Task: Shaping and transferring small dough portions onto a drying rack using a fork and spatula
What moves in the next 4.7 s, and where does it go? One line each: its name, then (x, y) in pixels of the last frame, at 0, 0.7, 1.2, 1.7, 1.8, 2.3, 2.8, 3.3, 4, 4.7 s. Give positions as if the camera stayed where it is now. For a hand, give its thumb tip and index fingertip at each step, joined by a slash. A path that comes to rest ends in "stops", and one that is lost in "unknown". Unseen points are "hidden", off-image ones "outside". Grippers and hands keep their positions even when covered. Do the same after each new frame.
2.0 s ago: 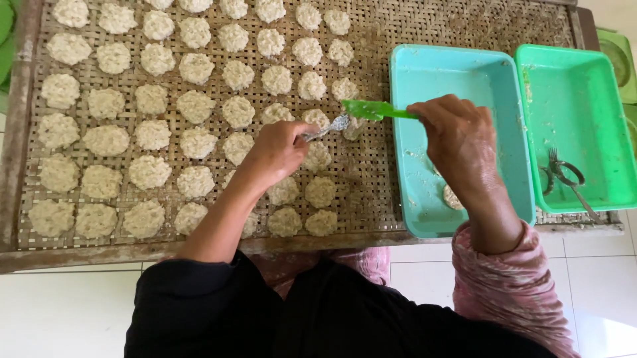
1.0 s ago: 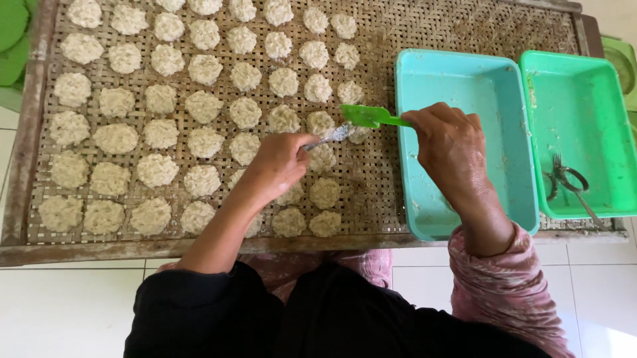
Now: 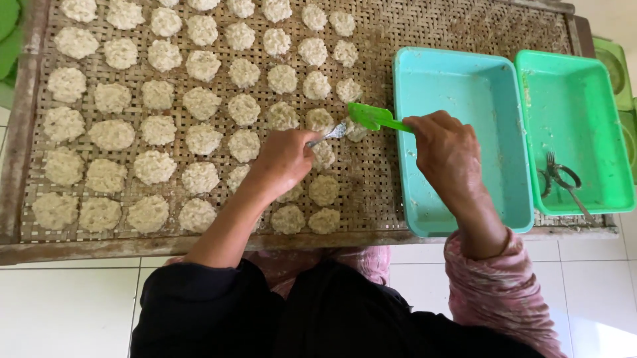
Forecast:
green plastic spatula: (385, 120) (386, 122) (391, 121) (385, 126) (390, 122) (396, 120) (388, 116) (390, 128) (399, 118) (372, 122)
silver metal fork: (326, 137) (330, 137) (319, 130) (327, 138) (325, 138) (326, 140) (324, 141) (321, 137) (321, 134) (314, 123)
left hand: (306, 159)/(316, 139) (309, 157)/(318, 138) (299, 156)/(309, 132) (307, 164)/(316, 141) (304, 163)/(314, 139) (303, 166)/(313, 143) (302, 166)/(313, 144) (301, 161)/(311, 140) (301, 157)/(311, 137) (296, 147)/(303, 126)
right hand: (421, 123)/(402, 124) (421, 121)/(405, 126) (427, 128)/(410, 125) (422, 135)/(406, 130) (426, 130)/(408, 127) (435, 128)/(419, 125) (426, 118)/(411, 115) (428, 131)/(412, 130) (435, 125)/(421, 122) (404, 124)/(391, 122)

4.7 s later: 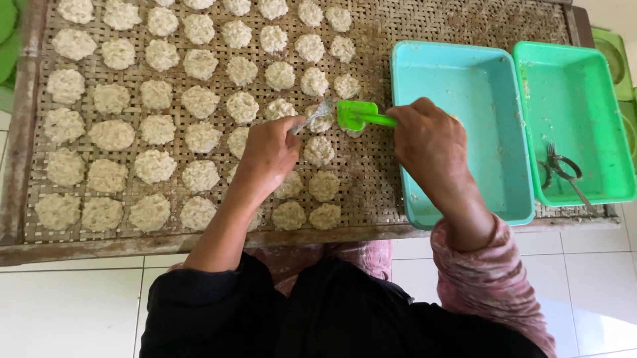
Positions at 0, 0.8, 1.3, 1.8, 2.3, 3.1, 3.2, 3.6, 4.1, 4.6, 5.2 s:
green plastic spatula: (370, 116) (382, 131) (500, 134) (532, 198) (512, 189) (502, 198) (495, 199) (500, 191) (404, 160) (396, 156) (396, 146)
silver metal fork: (312, 117) (314, 126) (342, 136) (418, 188) (430, 190) (427, 195) (428, 196) (404, 178) (327, 174) (341, 177) (340, 169)
round dough patty: (451, 193) (451, 193) (451, 193) (451, 193) (454, 196) (450, 197) (446, 198) (442, 184) (356, 159) stops
left hand: (294, 142)/(301, 120) (296, 148)/(304, 126) (313, 164)/(331, 140) (393, 205)/(413, 189) (407, 205)/(419, 192) (404, 211)/(416, 198) (406, 211)/(419, 197) (373, 204)/(392, 181) (297, 201)/(317, 174) (312, 206)/(330, 184) (312, 200)/(329, 174)
right hand: (403, 118)/(390, 116) (424, 121)/(397, 127) (533, 168)/(540, 138) (569, 215)/(563, 200) (547, 195)/(538, 189) (532, 208)/(521, 197) (525, 210)/(513, 200) (533, 206)/(522, 191) (427, 165)/(421, 157) (422, 153)/(417, 155) (427, 135)/(424, 138)

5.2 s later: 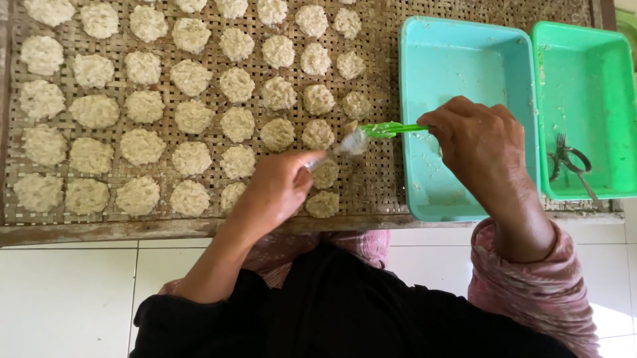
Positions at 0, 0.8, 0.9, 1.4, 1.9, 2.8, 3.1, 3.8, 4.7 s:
silver metal fork: (336, 151) (325, 145) (326, 145) (333, 147) (336, 147) (339, 159) (324, 149) (319, 139) (333, 153)
left hand: (306, 183)/(325, 155) (299, 173)/(317, 148) (299, 175)/(317, 150) (307, 179)/(323, 150) (311, 177)/(327, 151) (313, 191)/(330, 164) (298, 176)/(315, 154) (295, 169)/(312, 142) (304, 173)/(321, 152)
right hand: (430, 117)/(427, 121) (436, 134)/(419, 132) (437, 136)/(429, 133) (448, 135)/(435, 128) (446, 136)/(434, 129) (451, 137)/(440, 132) (456, 140)/(442, 132) (435, 138)/(426, 128) (440, 145)/(424, 140)

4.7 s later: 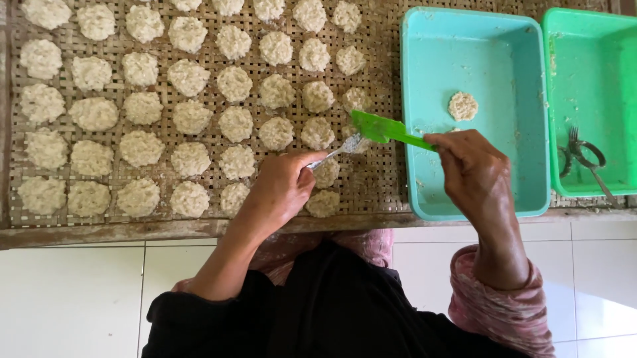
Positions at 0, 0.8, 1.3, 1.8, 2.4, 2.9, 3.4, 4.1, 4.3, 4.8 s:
green plastic spatula: (397, 132) (403, 131) (411, 134) (395, 135) (408, 125) (446, 137) (516, 195) (513, 164) (508, 150) (493, 140)
silver metal fork: (334, 152) (324, 151) (327, 155) (317, 147) (321, 145) (338, 145) (421, 155) (426, 148) (429, 147) (424, 144)
round dough patty: (455, 131) (455, 131) (455, 131) (455, 131) (455, 131) (455, 131) (455, 131) (455, 131) (576, 129) (589, 123)
left hand: (305, 172)/(322, 151) (298, 183)/(315, 155) (301, 184)/(318, 159) (291, 171)/(306, 148) (295, 179)/(313, 149) (309, 175)/(326, 150) (391, 179)/(411, 159) (406, 173)/(420, 148) (407, 172)/(418, 150) (396, 156)/(408, 139)
right hand: (443, 144)/(427, 139) (450, 147)/(438, 134) (458, 145)/(447, 140) (439, 146)/(420, 141) (457, 132)/(444, 128) (508, 157)/(493, 147) (552, 223)/(554, 205) (547, 187)/(547, 169) (552, 162)/(543, 147) (553, 140)/(535, 145)

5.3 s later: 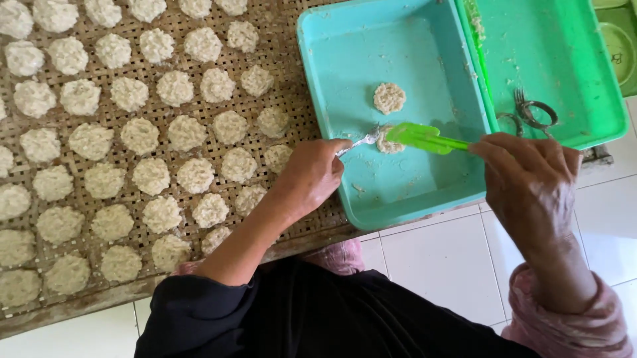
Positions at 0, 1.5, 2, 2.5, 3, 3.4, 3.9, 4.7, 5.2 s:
green plastic spatula: (433, 141) (423, 139) (410, 152) (328, 185) (325, 184) (323, 185) (327, 183) (321, 184) (318, 168)
silver metal fork: (359, 142) (354, 155) (303, 175) (245, 207) (258, 213) (268, 217) (275, 218) stops
round dough patty: (390, 140) (384, 145) (356, 153) (285, 193) (286, 195) (281, 195) stops
left hand: (337, 167)/(349, 145) (337, 183)/(345, 158) (272, 221)/(292, 178) (223, 252)/(233, 214) (233, 252)/(248, 217) (242, 261)/(255, 226) (248, 260)/(259, 226) (255, 263)/(260, 230) (256, 260)/(265, 227)
right hand: (490, 151)/(475, 149) (459, 132)/(446, 131) (449, 164)/(435, 146) (365, 181)/(352, 178) (363, 178)/(356, 176) (363, 176)/(360, 180) (362, 173)/(362, 178) (363, 172)/(358, 178) (365, 162)/(355, 166)

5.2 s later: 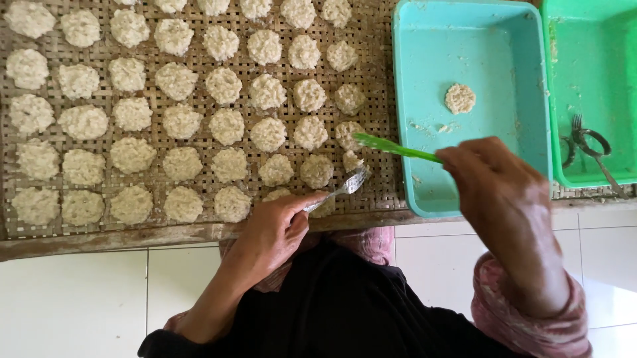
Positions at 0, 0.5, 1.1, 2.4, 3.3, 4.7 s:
green plastic spatula: (400, 150) (393, 163) (394, 167) (402, 162) (398, 176) (412, 171)
silver metal fork: (336, 191) (319, 181) (319, 186) (332, 182) (331, 196) (318, 190)
left hand: (306, 226)/(323, 196) (287, 215)/(304, 187) (290, 217)/(306, 191) (304, 216)/(322, 189) (302, 231)/(323, 199) (289, 229)/(309, 193)
right hand: (451, 155)/(442, 156) (442, 170)/(431, 166) (440, 172)/(433, 169) (449, 173)/(435, 165) (447, 181)/(434, 177) (466, 183)/(450, 177)

